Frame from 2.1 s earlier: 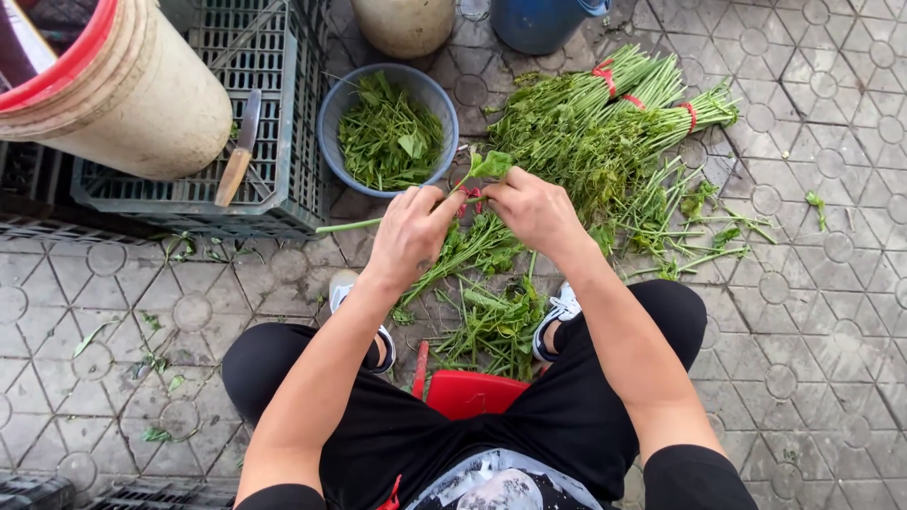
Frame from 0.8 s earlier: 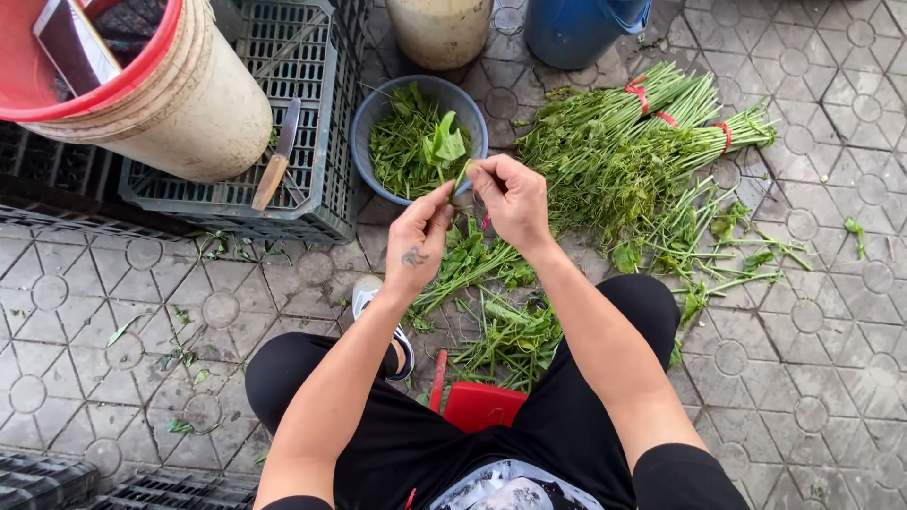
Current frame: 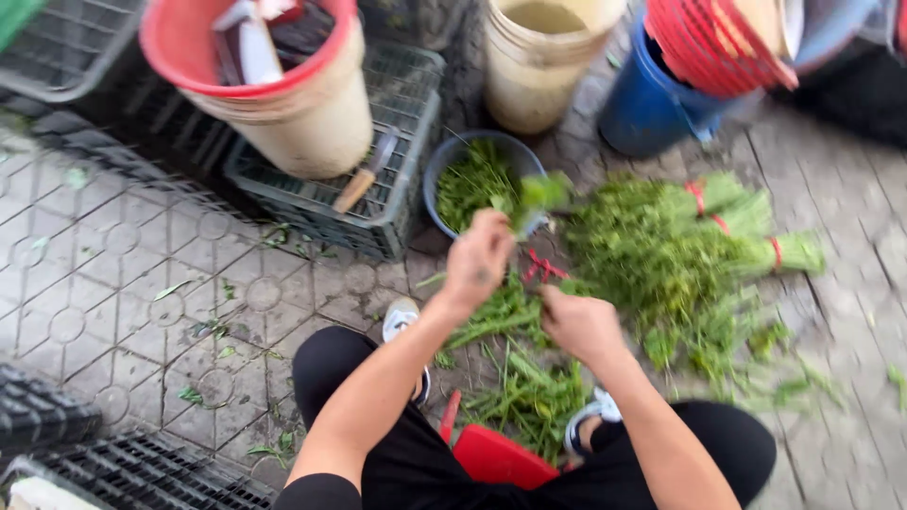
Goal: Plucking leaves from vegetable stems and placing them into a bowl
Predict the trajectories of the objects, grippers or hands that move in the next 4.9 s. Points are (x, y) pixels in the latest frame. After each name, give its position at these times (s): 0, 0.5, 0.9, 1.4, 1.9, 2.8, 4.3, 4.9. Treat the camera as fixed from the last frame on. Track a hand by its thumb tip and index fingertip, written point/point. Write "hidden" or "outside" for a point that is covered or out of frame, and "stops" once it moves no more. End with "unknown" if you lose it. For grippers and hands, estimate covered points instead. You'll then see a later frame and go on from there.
leafy green vegetable stem: (516, 210) (551, 253) (553, 253) (563, 252) (539, 281) (531, 233) hidden hidden
left hand: (516, 237)/(508, 219) (535, 265)/(540, 246) (538, 264)/(546, 256) (547, 262)/(553, 257) (524, 282)/(526, 279) (519, 237)/(530, 229) (521, 283)/(523, 251) (447, 189)/(440, 172)
right hand: (544, 310)/(554, 305) (562, 278)/(566, 268) (562, 272)/(562, 246) (567, 260)/(566, 257) (719, 205)/(719, 207) (550, 235)/(545, 230) (636, 333)/(644, 309) (509, 330)/(518, 322)

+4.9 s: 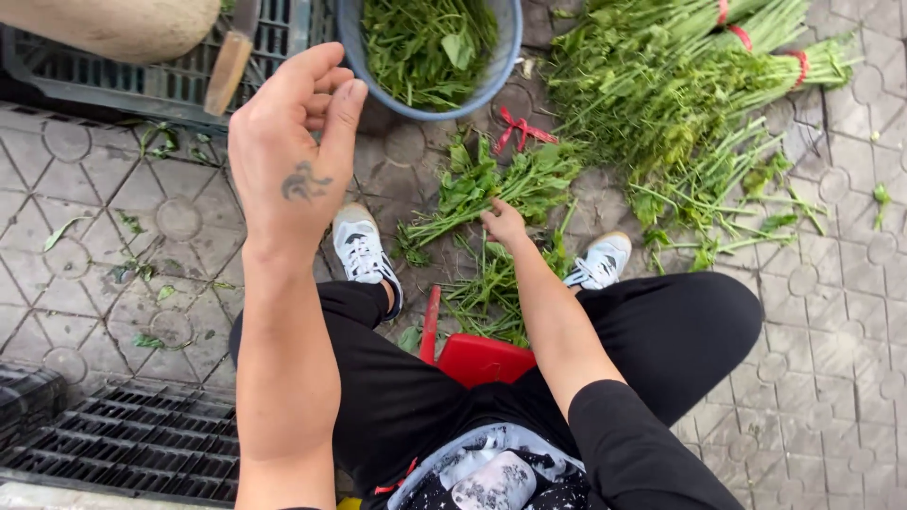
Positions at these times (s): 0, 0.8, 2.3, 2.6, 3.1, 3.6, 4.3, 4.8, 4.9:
leafy green vegetable stem: hidden (600, 150) (522, 137) (503, 148) (482, 134) (513, 127) (539, 126) (562, 171) (567, 175)
left hand: (356, 87)/(336, 49) (548, 181)/(539, 166) (504, 180)/(503, 176) (495, 188)/(491, 195) (485, 170)/(490, 176) (517, 165)/(526, 169) (532, 164)/(533, 176) (517, 193)/(522, 187) (523, 197)/(526, 190)
right hand: (483, 211)/(493, 197) (507, 197)/(512, 184) (535, 135)/(534, 134) (767, 16)/(749, 26) (574, 24)/(572, 9) (525, 124)/(528, 121) (664, 143)/(674, 120) (740, 104)/(721, 107) (838, 85)/(817, 88)

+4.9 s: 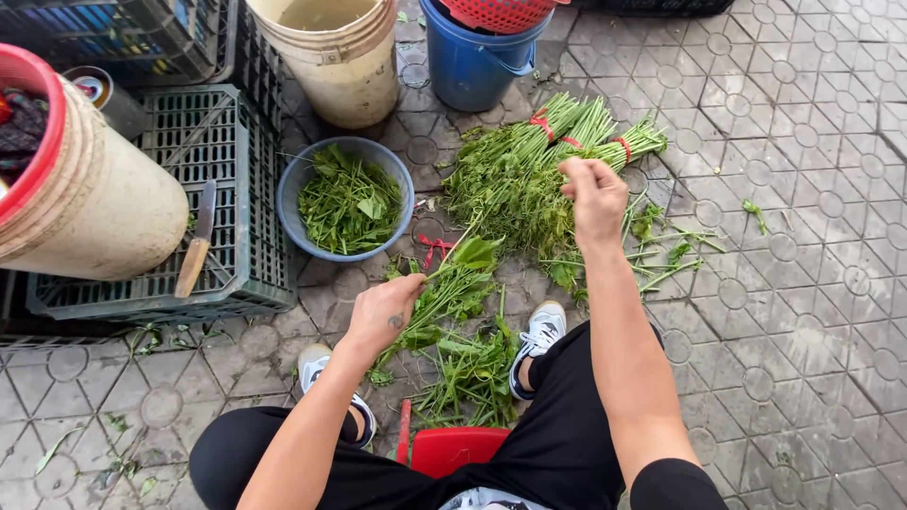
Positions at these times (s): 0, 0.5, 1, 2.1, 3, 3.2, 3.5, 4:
leafy green vegetable stem: (448, 264) (473, 267) (452, 256) (380, 261) (410, 239) (390, 237) (354, 191) (418, 229)
left hand: (420, 288)/(424, 283) (429, 293)/(445, 284) (433, 274)/(432, 274) (379, 273)/(379, 269) (423, 259)/(431, 254) (396, 243)/(404, 233) (362, 204)/(378, 201) (415, 235)/(421, 240)
right hand: (567, 159)/(560, 164) (521, 230)/(510, 233) (543, 189)/(543, 189) (527, 128)/(525, 131) (412, 226)/(415, 231) (428, 266)/(435, 271) (447, 357)/(460, 363) (494, 237)/(488, 233)

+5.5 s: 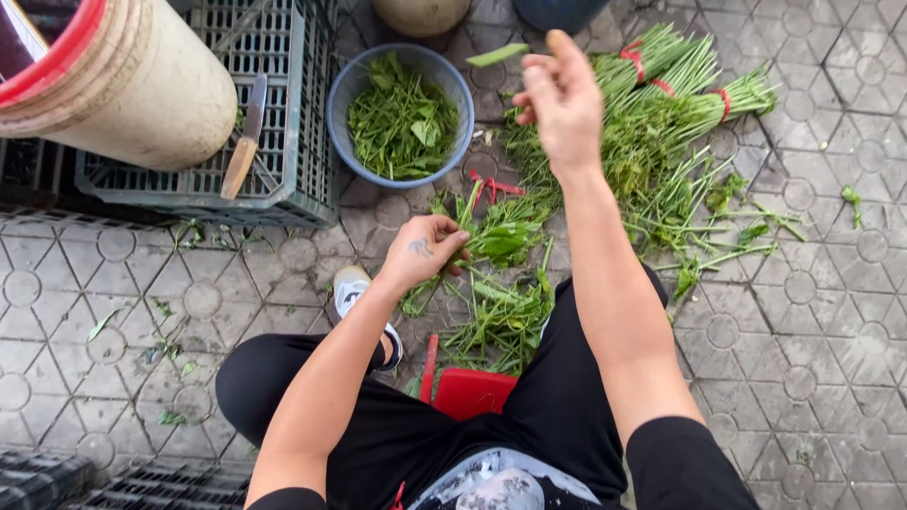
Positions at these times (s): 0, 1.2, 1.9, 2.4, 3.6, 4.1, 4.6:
leafy green vegetable stem: hidden (451, 270) (477, 228) (431, 221) (479, 160) (442, 153) (415, 143)
left hand: (467, 234)/(466, 242) (437, 271)/(437, 277) (434, 238)/(432, 231) (375, 201)/(369, 204) (386, 170)/(392, 161) (378, 146)/(380, 141) (358, 170)/(351, 169)
right hand: (528, 71)/(552, 32) (618, 170)/(622, 153) (504, 264)/(491, 230) (500, 294)/(503, 303) (585, 145)/(579, 116) (514, 165)/(508, 167) (481, 109)/(482, 106)

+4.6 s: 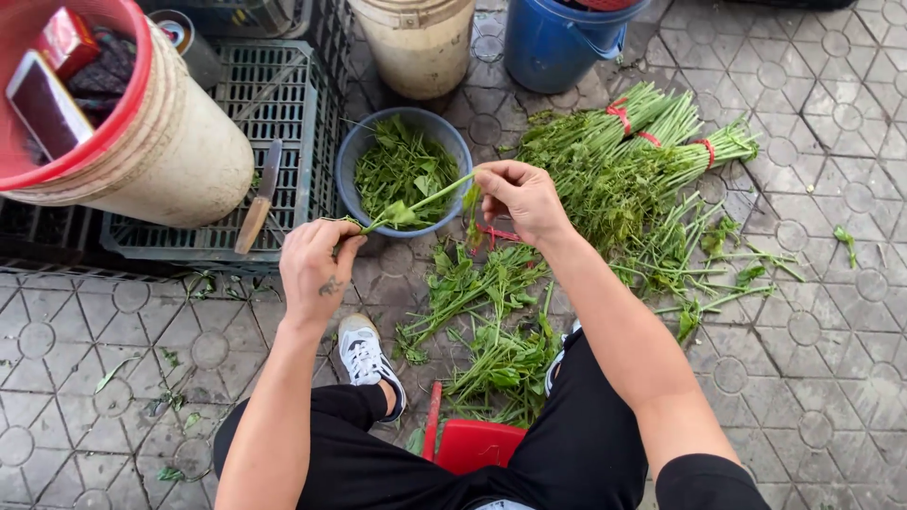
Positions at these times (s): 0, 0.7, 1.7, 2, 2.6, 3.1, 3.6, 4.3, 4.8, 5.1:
leafy green vegetable stem: (415, 207) (375, 193) (500, 208) (490, 192) (439, 175) (493, 205) (508, 223) (472, 230) (475, 225) (474, 212)
left hand: (362, 232)/(356, 232) (324, 235)/(319, 236) (492, 249)/(485, 249) (490, 222)/(487, 225) (421, 219)/(423, 219) (442, 242)/(448, 240) (457, 258)/(465, 256) (439, 245)/(439, 241) (457, 261)/(455, 257) (440, 268)/(438, 267)
right hand: (476, 175)/(477, 171) (460, 140)/(463, 103) (515, 189)/(511, 196) (506, 263)/(505, 276) (511, 305)/(518, 312) (574, 183)/(568, 149) (561, 195)/(558, 195) (518, 224)/(517, 218) (502, 193)/(498, 192) (545, 131)/(540, 128)

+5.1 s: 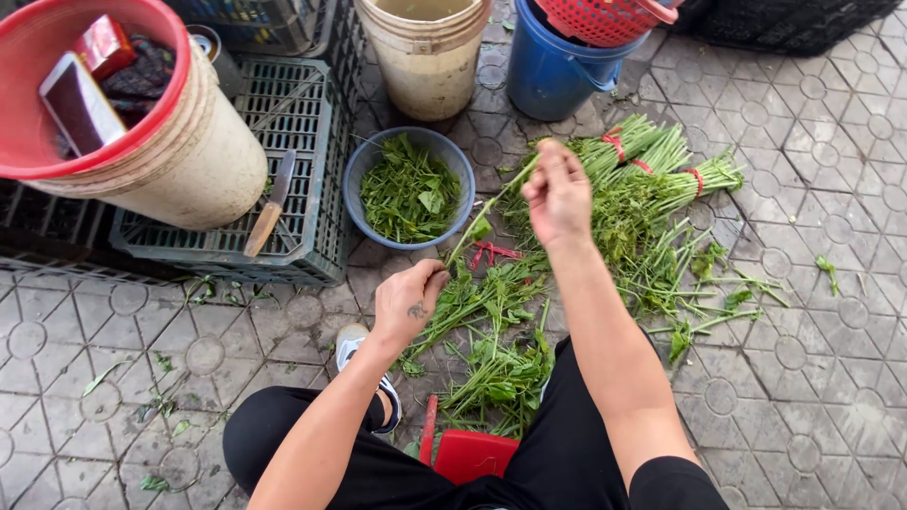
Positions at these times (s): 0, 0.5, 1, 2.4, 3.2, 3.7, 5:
leafy green vegetable stem: (479, 221) (440, 228) (436, 228) (443, 247) hidden hidden hidden
left hand: (445, 273)/(442, 273) (426, 272)/(423, 274) (436, 270)/(436, 271) (418, 251)/(412, 249) (407, 266)/(389, 243) (404, 242)/(391, 255) (511, 244)/(510, 250)
right hand: (548, 147)/(543, 144) (462, 185)/(461, 159) (448, 226)/(445, 227) (474, 248)/(469, 243) (613, 220)/(617, 206) (541, 220)/(538, 223) (493, 291)/(505, 282)

